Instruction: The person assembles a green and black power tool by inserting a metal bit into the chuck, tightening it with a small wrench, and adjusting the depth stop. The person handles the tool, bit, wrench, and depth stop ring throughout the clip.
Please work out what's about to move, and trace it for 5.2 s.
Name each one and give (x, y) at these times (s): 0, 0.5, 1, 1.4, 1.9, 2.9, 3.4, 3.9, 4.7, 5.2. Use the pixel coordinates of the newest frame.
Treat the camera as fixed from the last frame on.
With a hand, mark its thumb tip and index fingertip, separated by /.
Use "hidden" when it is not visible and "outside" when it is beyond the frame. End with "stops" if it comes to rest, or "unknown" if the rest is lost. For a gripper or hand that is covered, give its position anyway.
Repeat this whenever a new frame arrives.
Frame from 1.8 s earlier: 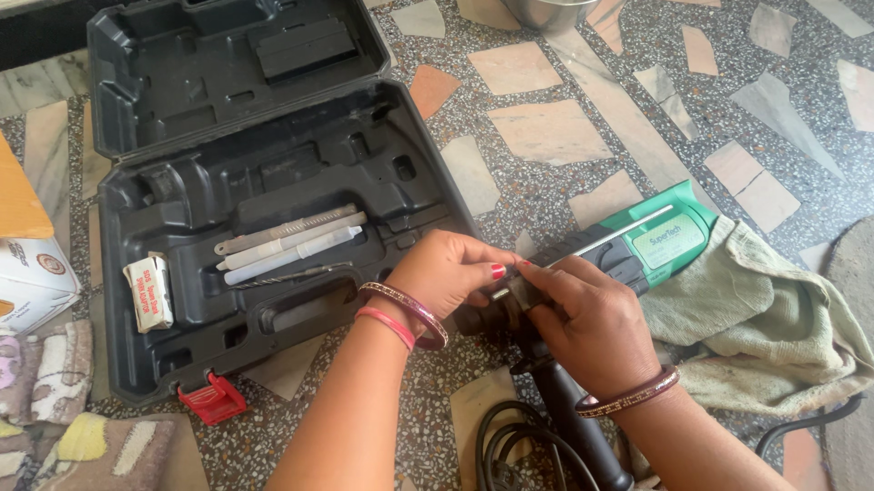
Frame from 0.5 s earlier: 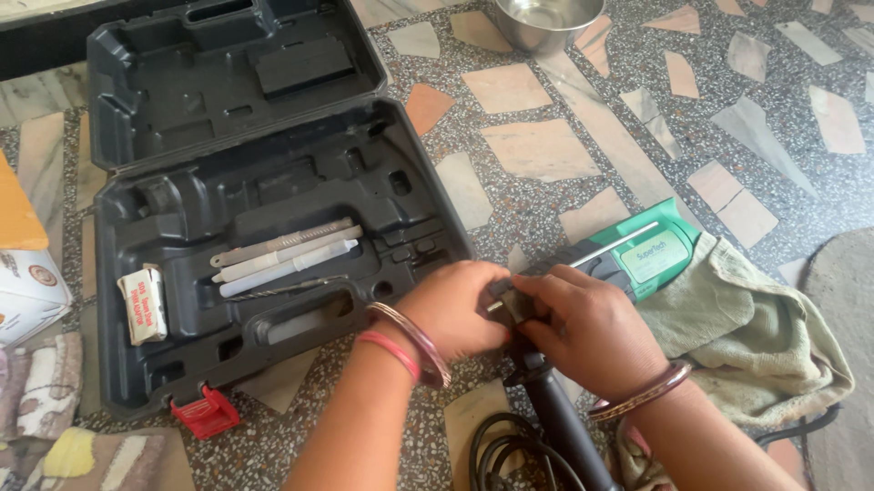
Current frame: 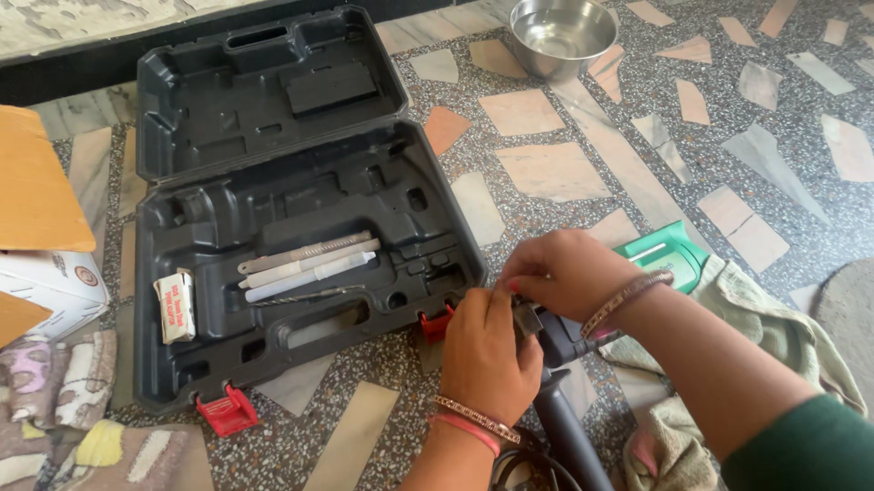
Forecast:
green and black rotary hammer drill: (601, 307) (589, 307) (585, 305) (577, 301) (579, 305) stops
left hand: (533, 338)/(509, 283) (528, 331)/(496, 305) (524, 335)/(493, 303) (527, 337)/(499, 308) stops
right hand: (514, 281)/(507, 277) (512, 295)/(508, 293) (492, 307)/(514, 293) (506, 300)/(519, 301) (520, 293)/(500, 305) (502, 286)/(497, 301) (503, 282)/(513, 298) (521, 296)/(493, 304) (518, 299)/(500, 308) (517, 294)/(494, 302)

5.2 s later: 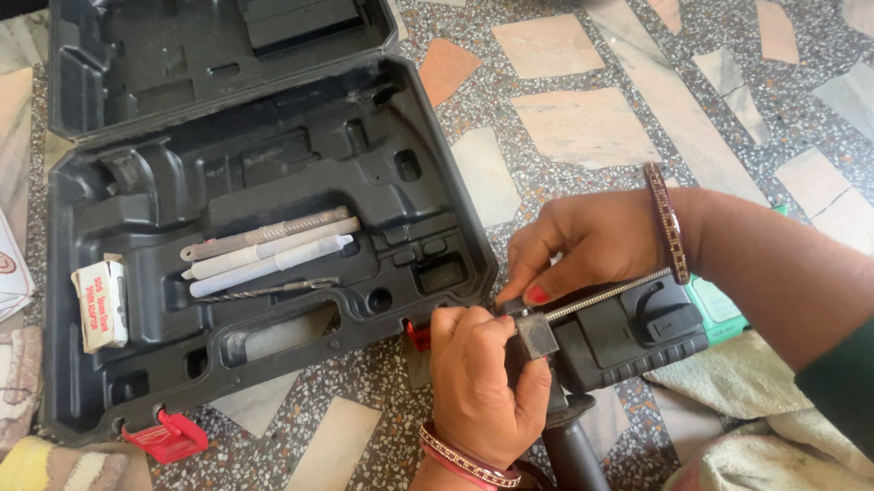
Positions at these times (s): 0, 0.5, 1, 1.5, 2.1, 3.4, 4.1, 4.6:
right hand: (531, 301)/(501, 308) (504, 306)/(536, 302) (530, 294)/(489, 306) (497, 302)/(533, 303) (531, 240)/(525, 240) (524, 298)/(515, 301) (523, 297)/(526, 295) (529, 299)/(514, 308)

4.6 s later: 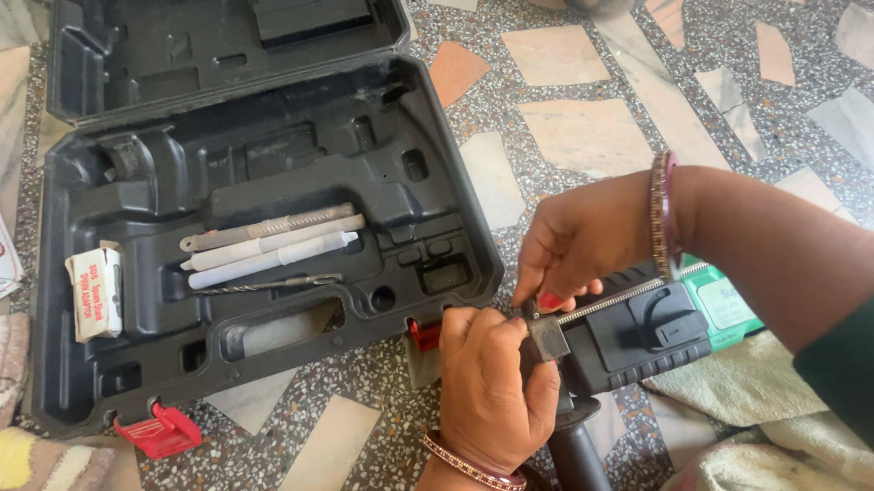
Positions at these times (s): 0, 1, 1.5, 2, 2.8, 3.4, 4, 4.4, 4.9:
right hand: (540, 309)/(523, 317) (508, 287)/(540, 293) (547, 304)/(520, 313) (530, 308)/(551, 310) (549, 308)/(520, 318) (529, 313)/(579, 310) (549, 306)/(534, 315) (533, 302)/(553, 317) (540, 310)/(536, 323)

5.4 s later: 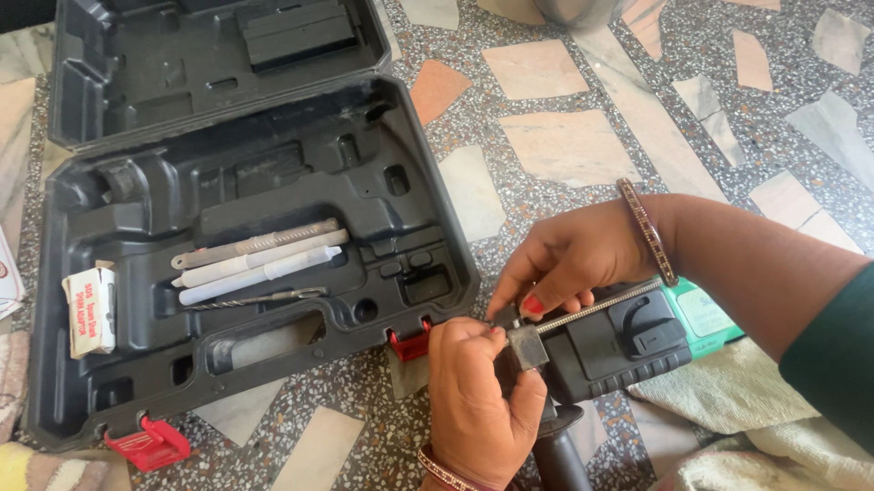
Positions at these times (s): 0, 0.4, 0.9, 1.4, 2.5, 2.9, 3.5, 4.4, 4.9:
green and black rotary hammer drill: (609, 336) (608, 339) (634, 335) (621, 331) (702, 408) (739, 490) (693, 482) outside outside
left hand: (537, 365)/(501, 334) (539, 368)/(500, 334) (530, 379)/(490, 316) (453, 320)/(470, 332) (366, 457)/(368, 406) outside/(351, 487) outside/(364, 425) outside outside
right hand: (528, 318)/(497, 328) (516, 321)/(523, 331) (651, 287)/(669, 222) (718, 248)/(726, 279) outside outside outside outside outside

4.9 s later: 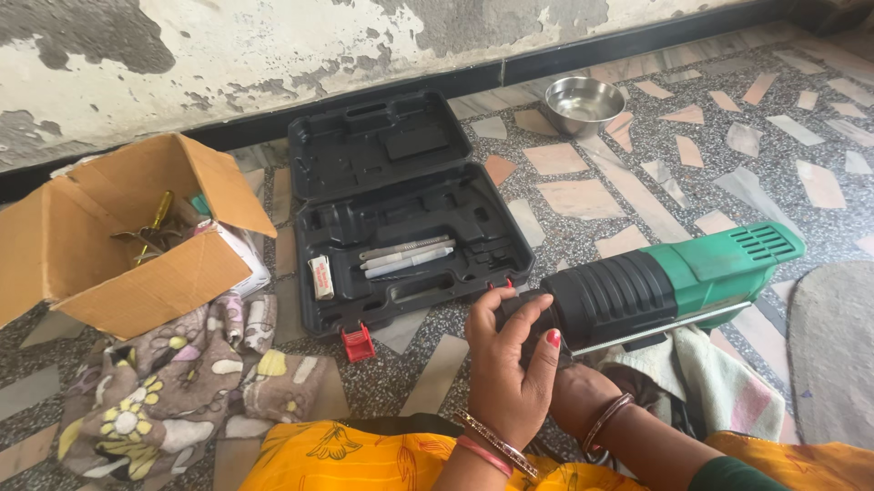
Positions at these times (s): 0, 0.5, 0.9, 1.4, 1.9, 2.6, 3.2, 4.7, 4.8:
green and black rotary hammer drill: (649, 291) (647, 290) (650, 288) (651, 291) (653, 284) (653, 284) (645, 279) (667, 287) (665, 286)
small black knob with metal ring: hidden hidden hidden hidden (582, 359) (598, 339) (604, 321) (603, 305) (604, 303)
left hand: (556, 335)/(546, 301) (552, 336)/(542, 303) (542, 330)/(545, 304) (552, 366)/(555, 340) (551, 360)/(553, 342) (555, 370)/(551, 329) (553, 361)/(535, 282) (580, 372)/(576, 340) (577, 368)/(571, 339)
right hand: (552, 401)/(558, 403) (552, 389)/(556, 394) (559, 412)/(557, 403) (552, 412)/(550, 399) (597, 357)/(586, 360) (612, 334)/(596, 340) (614, 319)/(601, 329) (609, 306)/(594, 310) (609, 303)/(594, 307)

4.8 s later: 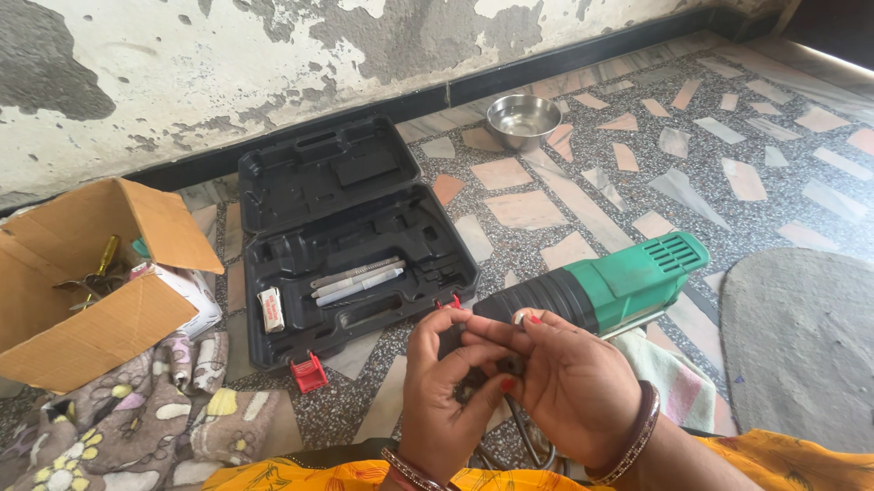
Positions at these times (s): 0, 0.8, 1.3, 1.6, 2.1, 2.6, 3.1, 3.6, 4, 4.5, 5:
small black knob with metal ring: (523, 318) (509, 337) (501, 347) (495, 355) (503, 343) (497, 352) (496, 346) (491, 350) (500, 347) (518, 345) (538, 380)
left hand: (505, 383)/(497, 355) (482, 354)/(477, 355) (480, 365)/(474, 322) (487, 368)/(492, 337) (486, 369)/(488, 336) (487, 371)/(489, 338) (488, 370)/(491, 339) (489, 366)/(487, 336) (495, 366)/(491, 334) (502, 385)/(493, 335) (480, 379)/(494, 338)
right hand: (529, 317)/(513, 323) (494, 364)/(485, 333) (508, 357)/(490, 340) (504, 358)/(491, 353) (517, 361)/(505, 338) (509, 361)/(497, 344) (509, 360)/(502, 332) (510, 365)/(505, 346) (509, 367)/(499, 329) (534, 348)/(514, 332) (546, 387)/(533, 364)

